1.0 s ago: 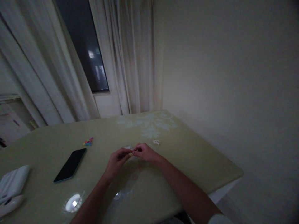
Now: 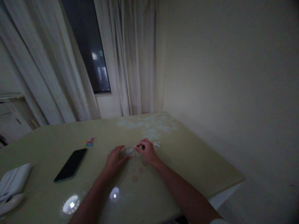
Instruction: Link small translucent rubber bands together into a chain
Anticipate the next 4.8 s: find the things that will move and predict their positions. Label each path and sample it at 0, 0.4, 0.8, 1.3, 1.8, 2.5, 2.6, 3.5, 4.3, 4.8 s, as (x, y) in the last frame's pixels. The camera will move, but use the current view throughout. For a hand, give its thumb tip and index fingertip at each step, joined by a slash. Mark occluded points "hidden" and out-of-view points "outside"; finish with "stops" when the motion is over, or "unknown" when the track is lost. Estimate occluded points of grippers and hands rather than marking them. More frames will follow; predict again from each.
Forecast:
pale translucent rubber band bunch: (135, 147) (134, 152) (133, 154) (132, 156) hidden hidden hidden hidden hidden hidden
left hand: (127, 155)/(125, 146) (135, 166)/(133, 154) (138, 168)/(135, 153) (134, 162)/(131, 151) (132, 159)/(130, 146) (132, 158)/(130, 146) (131, 158)/(131, 146) (124, 151)/(120, 145) (134, 154)/(133, 152) (133, 152)/(132, 155)
right hand: (135, 148)/(136, 148) (133, 152)/(135, 152) (133, 157)/(133, 156) (132, 159)/(132, 158) (136, 148)/(136, 148) (131, 155)/(131, 154) (130, 157)/(131, 156) (132, 178)/(132, 176) (132, 151)/(134, 155) (133, 151)/(134, 152)

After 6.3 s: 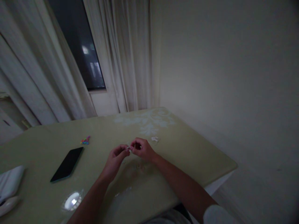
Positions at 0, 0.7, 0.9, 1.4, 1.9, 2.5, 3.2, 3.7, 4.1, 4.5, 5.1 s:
left hand: (130, 150)/(129, 151) (128, 147)/(128, 148) (128, 147)/(127, 149) (129, 148)/(129, 148) (132, 150)/(130, 149) (131, 150)/(130, 145) (128, 150)/(128, 145) (123, 156)/(123, 156) (122, 162)/(124, 163) (125, 151)/(128, 148) (127, 150)/(127, 147)
right hand: (130, 149)/(131, 148) (136, 145)/(136, 144) (141, 153)/(140, 152) (138, 151)/(138, 151) (130, 147)/(131, 149) (129, 148)/(130, 150) (125, 150)/(127, 148) (127, 147)/(129, 147) (127, 146)/(128, 147) (126, 148)/(128, 148) (125, 150)/(127, 148)

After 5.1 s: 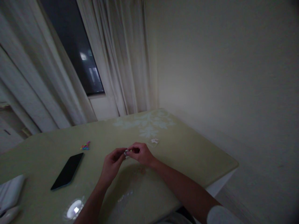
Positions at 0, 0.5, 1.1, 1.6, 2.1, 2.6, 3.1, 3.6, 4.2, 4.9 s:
right hand: (125, 154)/(127, 152) (138, 137)/(137, 137) (145, 153)/(142, 154) (132, 153)/(133, 154) (128, 154)/(130, 154) (134, 147)/(134, 148) (142, 154)/(140, 155) (136, 151)/(137, 153) (129, 154)/(130, 156) (137, 171)/(135, 171)

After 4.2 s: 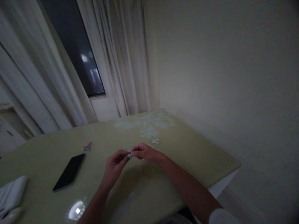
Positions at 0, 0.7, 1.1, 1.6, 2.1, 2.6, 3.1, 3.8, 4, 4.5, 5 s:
bluish translucent rubber band bunch: (129, 155) (125, 152) (130, 155) (128, 153) (127, 152) (132, 146) (132, 150) (133, 155) (130, 156) hidden hidden
left hand: (130, 156)/(130, 155) (127, 153)/(126, 152) (129, 156)/(130, 155) (129, 154)/(128, 153) (129, 153)/(128, 149) (127, 157)/(122, 147) (129, 157)/(126, 144) (131, 158)/(128, 146) (128, 158)/(123, 148) (138, 166)/(140, 168) (138, 166)/(141, 170)
right hand: (130, 155)/(131, 157) (138, 172)/(136, 171) (130, 154)/(133, 155) (128, 152)/(130, 152) (127, 155)/(127, 153) (132, 148)/(133, 148) (132, 153)/(133, 152) (134, 153)/(134, 153) (142, 145)/(142, 146) (140, 152)/(139, 151) (141, 153)/(141, 154)

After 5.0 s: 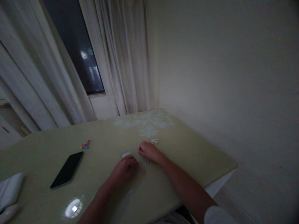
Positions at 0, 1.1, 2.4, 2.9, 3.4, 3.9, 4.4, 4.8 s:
left hand: (137, 165)/(140, 169) (131, 154)/(131, 154) (129, 153)/(131, 151) (131, 154)/(132, 153) (132, 155)/(134, 155) stops
right hand: (140, 152)/(140, 152) (131, 148)/(131, 150) (145, 158)/(144, 159) (144, 160)/(143, 160) (142, 153)/(141, 152) (144, 150)/(143, 149) (142, 155)/(141, 155) (135, 155)/(134, 155)

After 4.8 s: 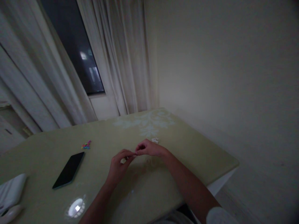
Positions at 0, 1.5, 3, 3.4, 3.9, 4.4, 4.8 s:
right hand: (135, 154)/(135, 155) (137, 155)/(137, 155) (137, 147)/(137, 148) (141, 146)/(140, 145) (142, 146)/(142, 146) (141, 148)/(139, 148) (141, 151)/(141, 151)

